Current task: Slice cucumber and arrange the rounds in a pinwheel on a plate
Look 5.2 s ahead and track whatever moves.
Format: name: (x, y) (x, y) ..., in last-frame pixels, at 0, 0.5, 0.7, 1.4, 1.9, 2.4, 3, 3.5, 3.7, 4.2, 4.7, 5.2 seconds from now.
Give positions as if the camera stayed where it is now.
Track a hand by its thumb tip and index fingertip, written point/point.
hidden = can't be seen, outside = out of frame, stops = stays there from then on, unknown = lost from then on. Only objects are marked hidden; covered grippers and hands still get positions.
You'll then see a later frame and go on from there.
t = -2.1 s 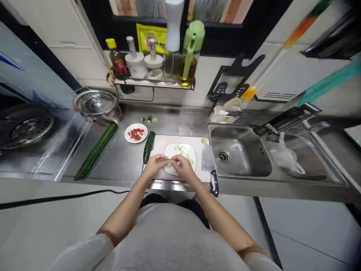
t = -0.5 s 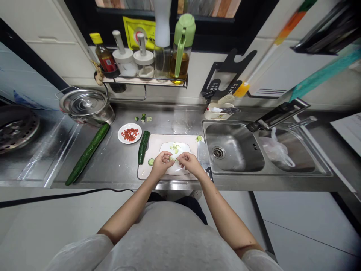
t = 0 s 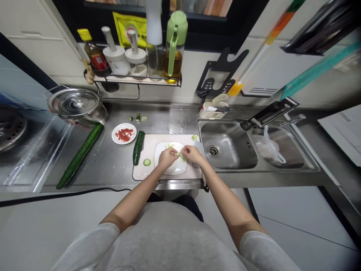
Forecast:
thin cucumber slice: (147, 162) (147, 162) (147, 162) (147, 162) (147, 162) (147, 162) (147, 162) (148, 161) (148, 161) (149, 161) (154, 161) (164, 157)
left hand: (178, 156)/(177, 154) (179, 158)/(178, 156) (178, 158)/(179, 157) (180, 155)/(180, 155) (180, 155)/(179, 156) (176, 153)/(176, 152) (143, 161)/(143, 160) (147, 163)/(146, 159) (146, 163)/(147, 160) (146, 163)/(147, 161) (154, 160)/(152, 158) (161, 154)/(159, 151)
right hand: (182, 152)/(182, 153) (184, 154)/(183, 154) (183, 154)/(183, 154) (183, 154)/(184, 152) (187, 155)/(188, 155) (190, 155)/(189, 156) (186, 164)/(185, 162) (186, 164)/(185, 162) (184, 165)/(182, 164) (180, 165)/(178, 165) (178, 163)/(176, 162) (167, 157)/(166, 158)

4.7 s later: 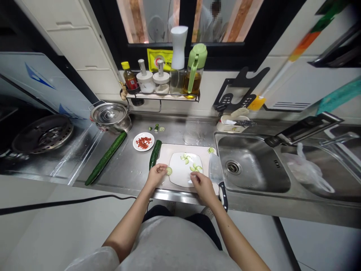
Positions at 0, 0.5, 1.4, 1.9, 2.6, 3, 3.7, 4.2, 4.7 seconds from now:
thin cucumber slice: (169, 171) (179, 168) (182, 166) (185, 173) (184, 178) stops
left hand: (168, 170)/(167, 167) (177, 164)/(174, 161) (183, 166)/(179, 159) (184, 171)/(183, 163) (181, 177)/(184, 172) (182, 177)/(184, 175) stops
right hand: (192, 175)/(190, 175) (182, 167)/(181, 169) (186, 168)/(185, 170) (187, 172)/(186, 175) (188, 179)/(187, 181) (186, 180)/(186, 180) (185, 181)/(184, 180) (186, 181)/(184, 180) (185, 182)/(186, 183)

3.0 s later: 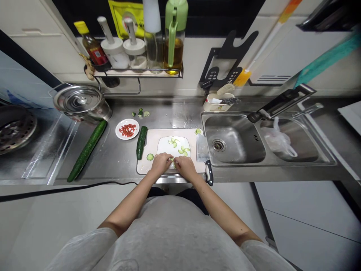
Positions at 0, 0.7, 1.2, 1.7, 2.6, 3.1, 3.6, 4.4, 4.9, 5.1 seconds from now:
thin cucumber slice: (150, 157) (150, 157) (150, 157) (150, 157) (150, 157) (150, 156) (150, 157) (161, 156) (167, 151) (169, 152)
left hand: (171, 160)/(173, 158) (171, 161)/(172, 158) (171, 161)/(172, 158) (171, 161)/(172, 158) (146, 155)/(146, 153) (148, 158)/(147, 156) (149, 158)/(148, 157) (162, 156)/(159, 151) (166, 149)/(167, 149) (169, 151)/(167, 145)
right hand: (176, 162)/(175, 163) (174, 163)/(174, 163) (175, 163)/(174, 162) (175, 164)/(176, 165) (198, 154)/(195, 152) (195, 156)/(193, 155) (189, 159)/(186, 158) (169, 155)/(167, 150) (171, 151)/(170, 153) (172, 151)/(172, 153)

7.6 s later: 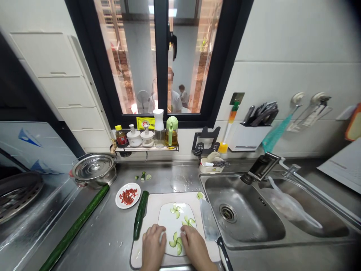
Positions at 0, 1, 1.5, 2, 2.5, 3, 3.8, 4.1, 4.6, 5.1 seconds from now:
thin cucumber slice: hidden (151, 236) (159, 231) (169, 225) (163, 218) (163, 210) (164, 219) stops
left hand: (161, 233)/(165, 230) (148, 232)/(151, 232) (151, 229)/(151, 233) (169, 222)/(166, 224) (164, 209)/(162, 210) (164, 209)/(162, 200) (160, 220)/(165, 215) (160, 218)/(164, 216) (161, 220)/(163, 216) (162, 220)/(163, 216)
right hand: (185, 232)/(180, 232) (182, 234)/(179, 239) (178, 235)/(174, 236) (170, 225)/(166, 218) (164, 221)/(163, 219) (166, 213)/(165, 216) (167, 220)/(165, 223) stops

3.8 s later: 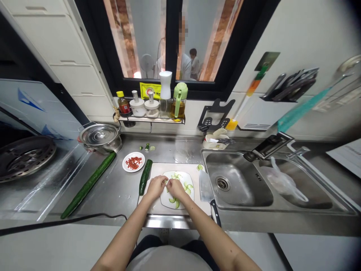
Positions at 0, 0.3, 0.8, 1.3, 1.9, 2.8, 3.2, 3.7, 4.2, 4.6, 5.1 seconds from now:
thin cucumber slice: (152, 194) (152, 194) (152, 194) (152, 194) (152, 194) (152, 194) (152, 194) (153, 195) (153, 194) (154, 195) (165, 187)
left hand: (163, 184)/(168, 181) (163, 182)/(167, 181) (164, 184)/(166, 181) (165, 184)/(166, 181) (165, 184)/(166, 181) (141, 189)/(142, 185) (153, 196)/(154, 193) (153, 196)/(154, 193) (151, 198)/(150, 194) (150, 196)/(152, 194) (164, 183)/(164, 180)
right hand: (169, 184)/(168, 186) (169, 186)/(169, 185) (169, 186)/(168, 186) (168, 185)/(168, 186) (168, 186)/(168, 186) (214, 184)/(213, 183) (189, 198)/(185, 196) (179, 205)/(175, 202) (180, 204)/(177, 197) (181, 200)/(178, 195) (170, 183)/(169, 180)

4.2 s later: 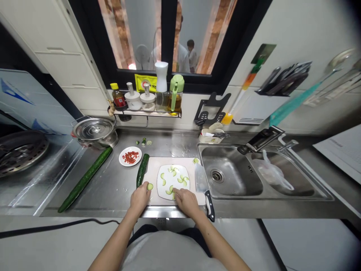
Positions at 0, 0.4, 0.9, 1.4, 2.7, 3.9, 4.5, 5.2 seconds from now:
thin cucumber slice: (150, 186) (151, 187) (162, 178) (163, 167) (161, 173) (161, 178) stops
left hand: (149, 190)/(148, 187) (147, 188)/(150, 186) (161, 175)/(161, 173) (159, 163)/(165, 174) (162, 173)/(157, 168) (161, 179)/(160, 177) stops
right hand: (177, 195)/(174, 189) (178, 191)/(175, 187) (167, 175)/(166, 172) (167, 165)/(166, 164) (163, 171)/(167, 174) (165, 177)/(168, 176) (166, 174)/(169, 173) (168, 177)/(169, 176)

